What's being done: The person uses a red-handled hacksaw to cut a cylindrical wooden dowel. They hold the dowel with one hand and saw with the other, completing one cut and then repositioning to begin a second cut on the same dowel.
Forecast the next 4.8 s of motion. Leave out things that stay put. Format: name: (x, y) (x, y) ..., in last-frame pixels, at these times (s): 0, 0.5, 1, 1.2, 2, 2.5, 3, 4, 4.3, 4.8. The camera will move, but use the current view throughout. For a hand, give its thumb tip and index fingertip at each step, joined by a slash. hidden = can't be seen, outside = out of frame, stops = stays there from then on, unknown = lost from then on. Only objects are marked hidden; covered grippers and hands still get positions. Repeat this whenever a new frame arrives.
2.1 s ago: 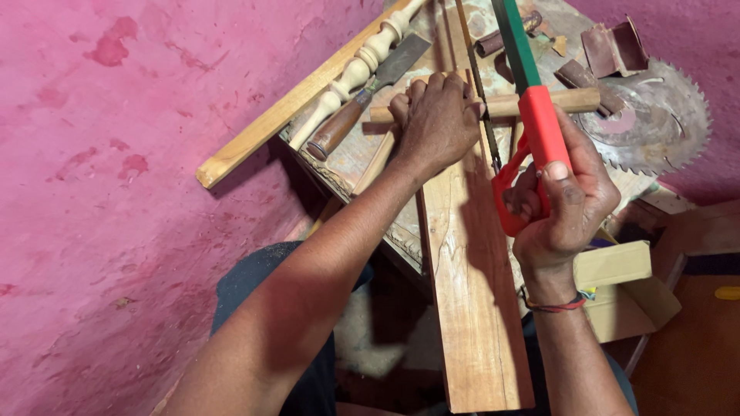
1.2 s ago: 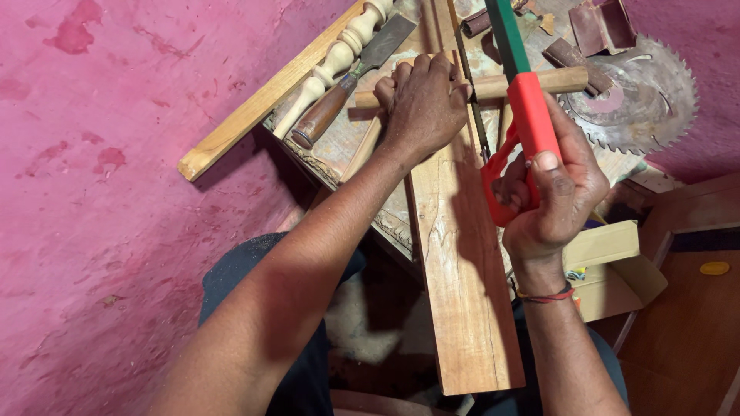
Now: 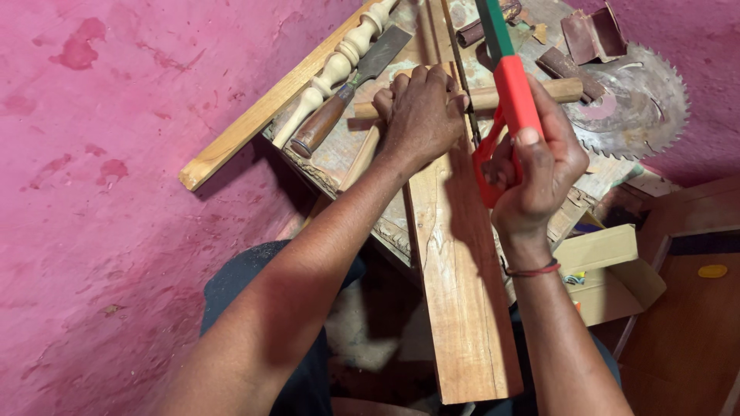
hacksaw with red handle and green frame: (511, 72) (521, 93) (520, 101) (512, 78) (517, 90) (513, 69) (512, 69) (519, 99) (512, 68) (520, 92)
left hand: (463, 105)/(447, 89) (462, 104)/(446, 87) (460, 103)/(441, 73) (459, 104)/(444, 86) (464, 100)/(449, 86) stops
right hand: (531, 129)/(527, 74) (546, 154)/(537, 100) (541, 161)/(535, 104) (534, 139)/(528, 85) (541, 152)/(535, 98) (532, 129)/(525, 79) (532, 132)/(529, 75) (541, 158)/(537, 103) (531, 128)/(527, 75) (540, 149)/(537, 94)

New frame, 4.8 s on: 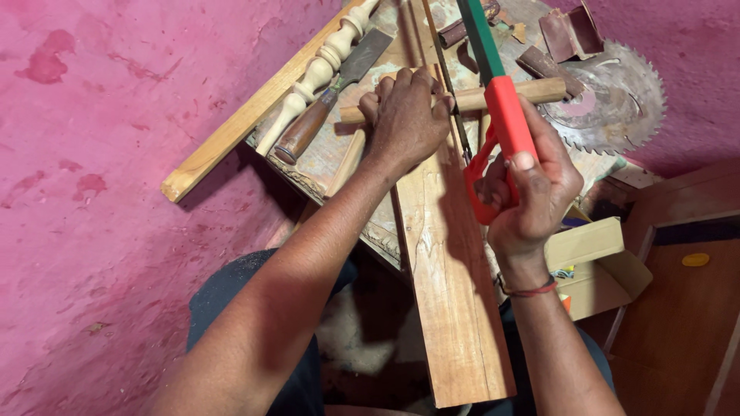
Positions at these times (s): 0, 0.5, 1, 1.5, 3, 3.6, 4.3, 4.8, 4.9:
hacksaw with red handle and green frame: (502, 92) (503, 101) (496, 80) (493, 66) (497, 82) (494, 67) stops
right hand: (524, 149)/(518, 94) (528, 157)/(519, 102) (519, 138)/(514, 84) (516, 125)/(508, 73) (521, 140)/(516, 86) (518, 125)/(509, 72) (516, 128)/(512, 75) (518, 124)/(513, 70) (517, 121)/(511, 68)

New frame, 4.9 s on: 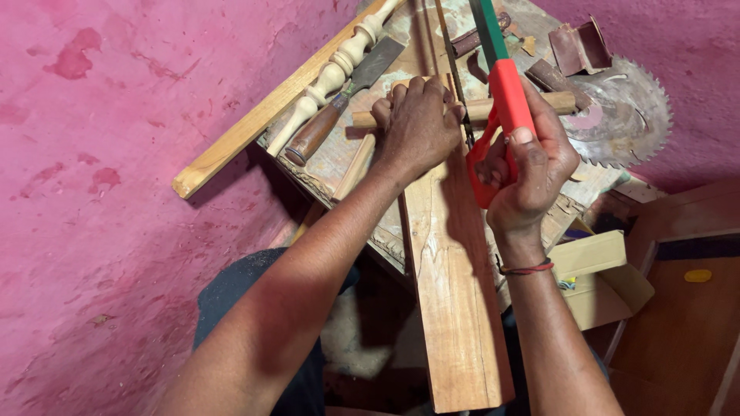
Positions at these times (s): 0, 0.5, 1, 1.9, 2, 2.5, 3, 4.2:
hacksaw with red handle and green frame: (504, 75) (511, 94) (516, 110) (513, 97) (507, 79) (516, 106) (511, 98) (505, 74)
right hand: (525, 131)/(520, 80) (533, 151)/(527, 98) (539, 166)/(531, 111) (536, 151)/(527, 98) (529, 135)/(522, 83) (539, 164)/(533, 110) (534, 153)/(528, 101) (526, 129)/(520, 79)

